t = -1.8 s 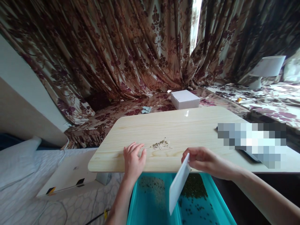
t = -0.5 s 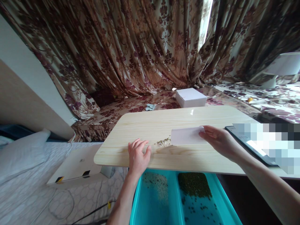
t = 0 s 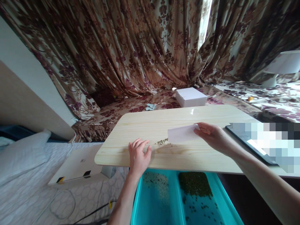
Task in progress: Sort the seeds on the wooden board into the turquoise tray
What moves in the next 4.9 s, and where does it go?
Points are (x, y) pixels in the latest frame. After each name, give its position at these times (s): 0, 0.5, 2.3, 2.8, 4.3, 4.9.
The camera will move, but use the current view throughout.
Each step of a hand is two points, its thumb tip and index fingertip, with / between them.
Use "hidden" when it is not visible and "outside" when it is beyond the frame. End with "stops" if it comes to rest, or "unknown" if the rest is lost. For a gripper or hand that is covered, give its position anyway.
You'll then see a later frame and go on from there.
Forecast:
white plastic card: (183, 134) (183, 135) hidden (176, 169) hidden (199, 143)
left hand: (148, 145)/(150, 142) (148, 145)/(150, 142) (143, 141)/(143, 138) (145, 141)/(145, 139) (143, 144)/(145, 141) (144, 155)/(147, 149)

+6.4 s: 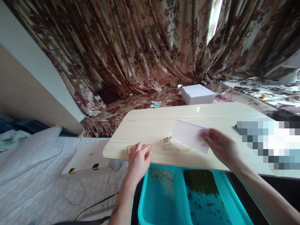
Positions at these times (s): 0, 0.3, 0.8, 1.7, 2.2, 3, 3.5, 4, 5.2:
white plastic card: (190, 136) (188, 136) (185, 136) (187, 135) (199, 133) (186, 133) (183, 132) (187, 134) hidden
right hand: (199, 133)/(200, 135) (195, 132)/(197, 134) (192, 132)/(195, 136) (193, 131)/(197, 134) (206, 128)/(206, 130) (198, 129)/(198, 131) (193, 128)/(192, 129) (198, 129)/(199, 132) unknown

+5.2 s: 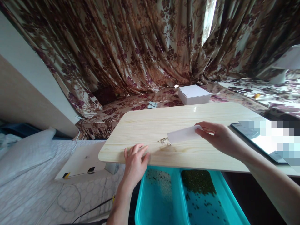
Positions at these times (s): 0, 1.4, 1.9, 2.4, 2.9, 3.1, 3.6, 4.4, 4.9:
white plastic card: hidden (182, 137) (182, 138) (181, 138) (180, 137) (181, 138) (167, 144) (158, 156) (178, 151)
left hand: (146, 152)/(149, 147) (146, 152)/(149, 147) (146, 152)/(149, 147) (146, 152)/(149, 147) (146, 152)/(149, 147) (146, 153)/(149, 147) (144, 152)/(148, 148) (142, 153)/(147, 148) (151, 147)/(154, 143)

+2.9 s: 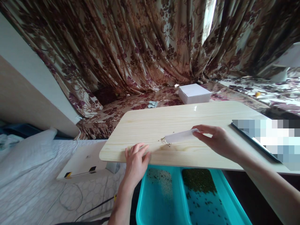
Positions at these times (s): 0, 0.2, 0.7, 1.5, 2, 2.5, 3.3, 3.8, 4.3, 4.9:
white plastic card: (181, 136) (182, 138) (167, 143) (159, 155) (178, 150) (204, 137) (216, 138) (217, 141) (216, 147) (214, 143)
left hand: (147, 152)/(150, 146) (147, 152)/(150, 146) (145, 151)/(149, 147) (143, 152)/(148, 148) (152, 146)/(154, 142) (152, 145)/(154, 143) (152, 145)/(154, 142) (152, 145)/(153, 143) (151, 143)/(148, 133) (151, 144)/(149, 134)
right hand: (191, 131)/(190, 133) (193, 132)/(192, 134) (173, 129)/(171, 131) (157, 139)/(156, 135) (180, 134)/(176, 131) (224, 135)/(213, 136) (231, 131)/(222, 130) (230, 133)/(225, 131) (226, 134)/(220, 134) (228, 133)/(218, 134)

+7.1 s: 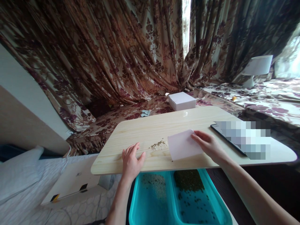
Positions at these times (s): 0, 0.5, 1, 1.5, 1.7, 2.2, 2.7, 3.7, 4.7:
white plastic card: (184, 145) (186, 148) (200, 141) (189, 150) (177, 160) (183, 144) (175, 145) hidden (171, 132)
left hand: (141, 151)/(140, 143) (141, 151)/(140, 143) (141, 151)/(140, 143) (140, 151)/(140, 143) (140, 151)/(140, 143) (140, 151)/(140, 143) (139, 151)/(140, 143) (133, 158)/(136, 154) (133, 159)/(136, 154)
right hand: (189, 133)/(188, 136) (190, 135)/(190, 138) (209, 137)/(208, 136) (199, 148)/(198, 145) (186, 158)/(186, 155) (190, 141)/(193, 139) (182, 141)/(185, 140) unknown

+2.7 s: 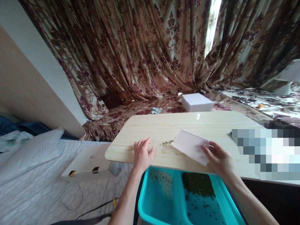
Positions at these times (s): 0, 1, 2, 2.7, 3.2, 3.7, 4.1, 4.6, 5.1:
white plastic card: (191, 146) hidden (186, 133) (194, 138) (188, 135) (191, 137) (192, 138) (187, 138) (189, 140)
left hand: (151, 146)/(152, 138) (145, 152)/(147, 148) stops

